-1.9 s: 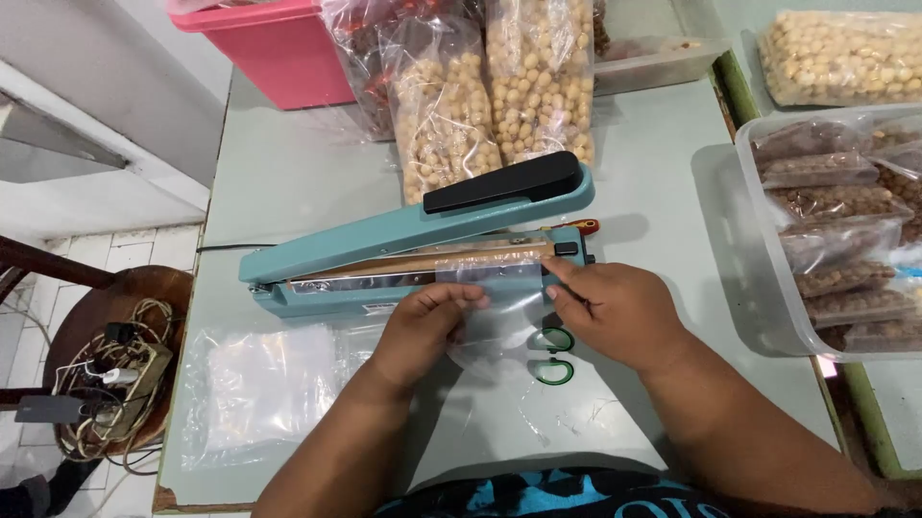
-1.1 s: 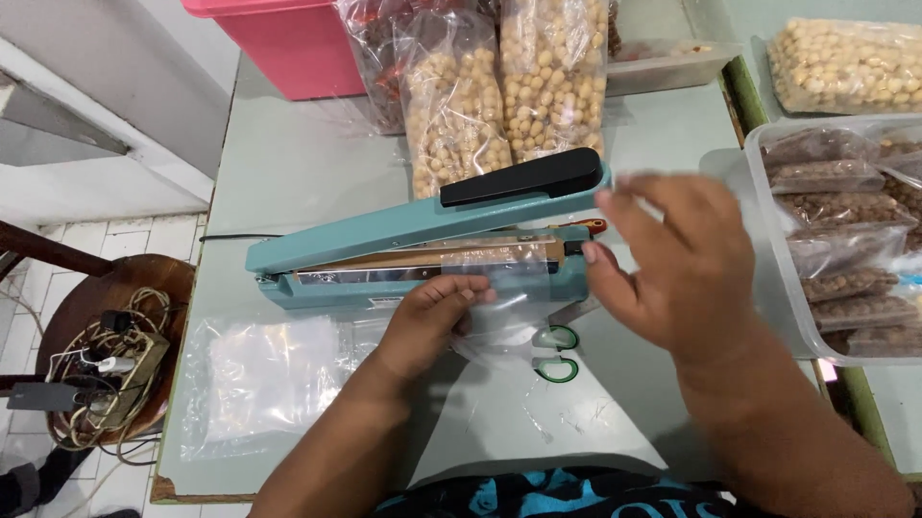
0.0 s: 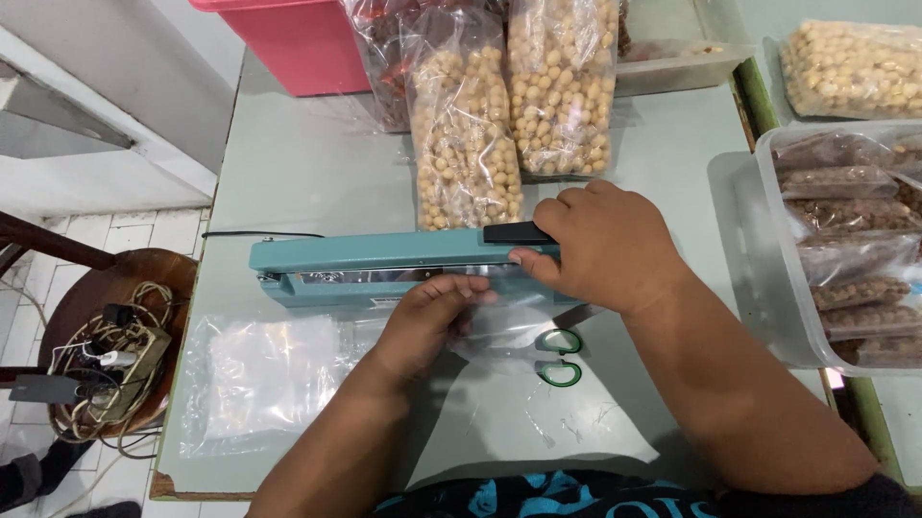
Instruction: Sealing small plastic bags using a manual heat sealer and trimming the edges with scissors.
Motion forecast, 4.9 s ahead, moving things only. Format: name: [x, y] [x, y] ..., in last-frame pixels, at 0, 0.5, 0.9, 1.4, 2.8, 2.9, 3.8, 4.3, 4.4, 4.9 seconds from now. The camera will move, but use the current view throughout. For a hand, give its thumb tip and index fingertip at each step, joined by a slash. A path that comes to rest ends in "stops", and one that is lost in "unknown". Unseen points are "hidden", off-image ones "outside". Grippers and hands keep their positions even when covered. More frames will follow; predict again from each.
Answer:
right hand: [521, 254]/[553, 235] [518, 253]/[552, 233] [519, 252]/[553, 231] [521, 253]/[553, 231] [519, 251]/[555, 231] [520, 253]/[551, 230] [637, 233]/[622, 224] [607, 271]/[598, 257] [607, 273]/[599, 258] [597, 260]/[609, 221]

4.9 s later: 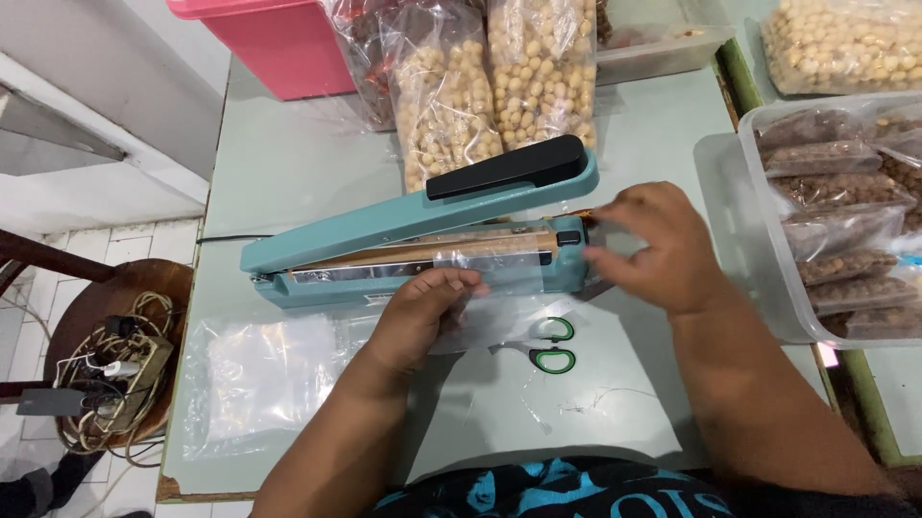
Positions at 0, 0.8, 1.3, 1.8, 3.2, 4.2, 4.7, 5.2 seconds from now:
small clear plastic bag: [491, 295] [488, 295] [486, 291] [483, 285] [499, 341] [502, 335] [488, 374] [500, 284]
left hand: [459, 286]/[478, 281] [462, 286]/[478, 279] [454, 288]/[473, 282] [458, 292]/[474, 288] [491, 305]/[498, 304] [459, 291]/[467, 295] [482, 294]/[499, 303] [407, 309]/[484, 270]
right hand: [583, 246]/[593, 207] [530, 240]/[521, 238] [525, 242]/[515, 234] [552, 252]/[531, 244] [523, 316]/[511, 313] [571, 295]/[562, 305] [534, 330]/[504, 272] [571, 281]/[566, 283]

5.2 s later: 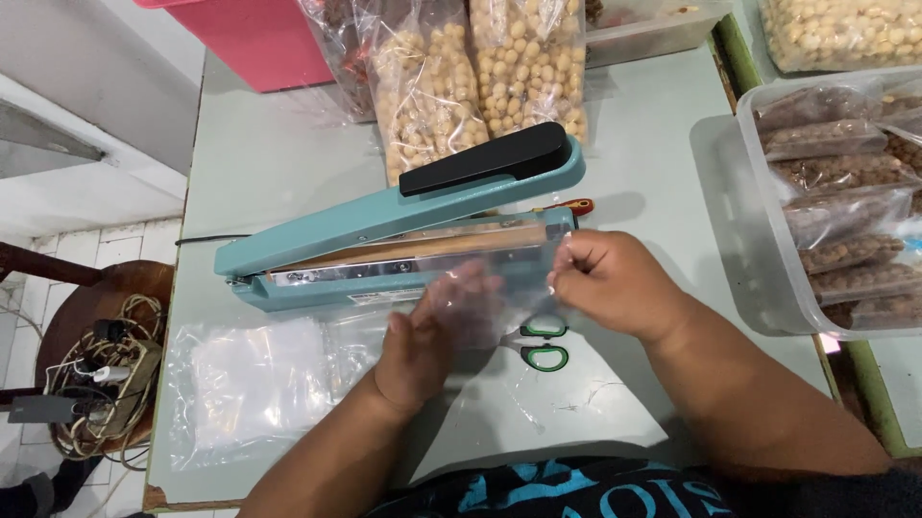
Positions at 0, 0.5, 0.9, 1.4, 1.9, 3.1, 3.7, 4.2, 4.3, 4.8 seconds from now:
small clear plastic bag: [487, 282] [487, 277] [518, 312] [529, 352] [461, 298] [486, 295] [474, 352] [500, 382] [501, 389] hidden
pack of empty clear plastic bags: [258, 384] [258, 384] [258, 384] [258, 384] [258, 384] [260, 388] [275, 390] [348, 388] [363, 388] [397, 392]
left hand: [387, 312]/[470, 268] [435, 284]/[442, 283] [454, 291]/[461, 287] [506, 392]/[509, 302] [418, 273]/[448, 273] [448, 352]/[401, 321] [371, 370]/[365, 379] [445, 381]/[438, 382] [466, 383]/[461, 384] [532, 403]/[524, 412]
right hand: [561, 276]/[556, 279] [557, 275]/[551, 271] [560, 274]/[540, 261] [547, 324]/[525, 336] [515, 403]/[483, 307] [528, 280]/[510, 262] [517, 358]/[488, 329] [504, 355]/[476, 342] [498, 349]/[473, 340] [485, 378]/[469, 380]

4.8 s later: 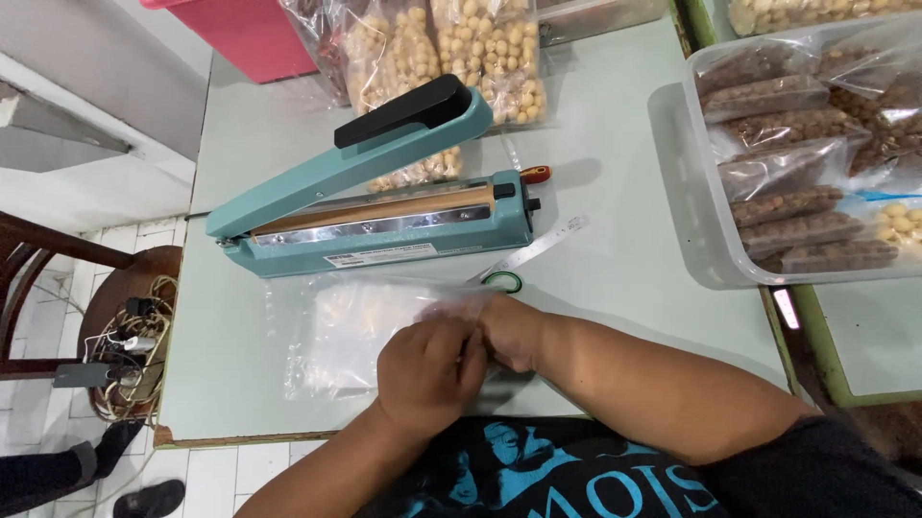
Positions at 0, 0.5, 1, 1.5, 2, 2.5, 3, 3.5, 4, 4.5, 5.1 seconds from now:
small clear plastic bag: hidden hidden hidden [489, 316] hidden hidden hidden hidden hidden [559, 212] [451, 272]
left hand: [471, 339]/[463, 346] [494, 347]/[490, 342] [459, 333]/[457, 327] [479, 377]/[466, 296] [481, 365]/[478, 292] [436, 266]/[413, 227] [461, 278]/[420, 209] [458, 283]/[437, 222] [462, 286]/[448, 233] [459, 310]/[449, 251] [407, 249]/[419, 254]
right hand: [434, 319]/[422, 323] [443, 302]/[469, 302] [444, 348]/[438, 344] [531, 291]/[507, 295] [735, 148]/[724, 140] [727, 140]/[725, 141] [726, 142]/[719, 157] [728, 140]/[727, 157] [727, 125]/[725, 139] [606, 186]/[609, 178] [490, 238]/[505, 183]

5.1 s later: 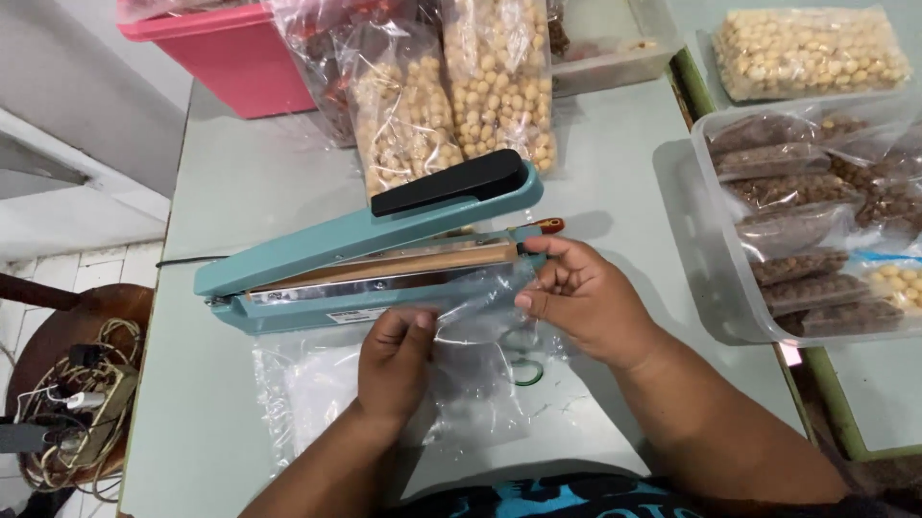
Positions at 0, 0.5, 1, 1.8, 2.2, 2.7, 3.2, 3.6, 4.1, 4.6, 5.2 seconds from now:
small clear plastic bag: [473, 338] [464, 350] [493, 356] [473, 325] [461, 324] stops
left hand: [423, 312]/[435, 316] [388, 312]/[403, 315] [422, 360]/[464, 316] [434, 297]/[463, 290] [414, 290]/[455, 297] [408, 289]/[453, 297] stops
right hand: [517, 304]/[529, 245] [524, 302]/[518, 302] [527, 302]/[515, 294] [495, 285]/[499, 310] [496, 289]/[503, 322] [494, 288]/[501, 323] [485, 264]/[491, 184] [485, 254]/[490, 209] [491, 261]/[508, 230] [490, 256]/[499, 224] [491, 255]/[500, 224]

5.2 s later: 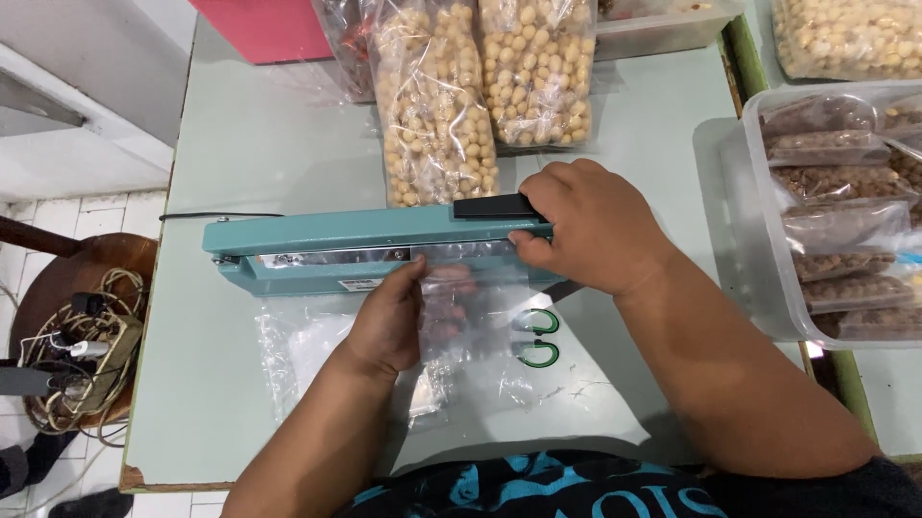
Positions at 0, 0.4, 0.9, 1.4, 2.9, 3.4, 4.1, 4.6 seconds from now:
small clear plastic bag: [474, 304] [475, 304] [474, 304] [473, 309] [471, 301] [474, 295] [483, 335] [377, 308]
left hand: [423, 259]/[467, 271] [427, 262]/[469, 272] [433, 263]/[470, 272] [430, 262]/[469, 271] [439, 269]/[467, 276] [440, 263]/[469, 276] [456, 302]/[471, 321] [466, 402]/[457, 300]
right hand: [520, 233]/[531, 201] [520, 234]/[530, 201] [518, 236]/[529, 204] [516, 236]/[532, 205] [548, 223]/[515, 186] [517, 229]/[506, 218] [507, 284]/[491, 277] [444, 276]/[450, 295]

